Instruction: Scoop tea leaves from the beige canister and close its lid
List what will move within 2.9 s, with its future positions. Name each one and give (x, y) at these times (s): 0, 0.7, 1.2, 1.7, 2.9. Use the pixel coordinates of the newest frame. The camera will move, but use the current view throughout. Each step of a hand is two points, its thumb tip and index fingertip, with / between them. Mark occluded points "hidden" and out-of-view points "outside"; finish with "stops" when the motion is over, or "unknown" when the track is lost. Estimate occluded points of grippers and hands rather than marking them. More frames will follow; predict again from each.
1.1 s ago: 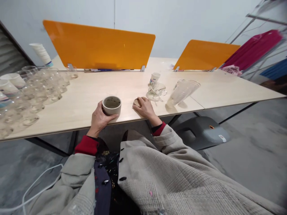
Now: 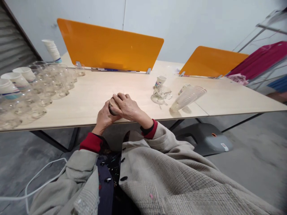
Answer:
beige canister: (114, 110) (138, 84) (126, 85) (117, 86) (118, 86)
round wooden lid: (115, 105) (142, 77) (128, 79) (117, 80) (119, 80)
left hand: (121, 115)/(113, 99) (117, 111)/(116, 106) (117, 111)/(117, 108) (117, 111)/(117, 108) (115, 109)/(114, 103)
right hand: (111, 108)/(112, 97) (134, 81)/(139, 70) unknown

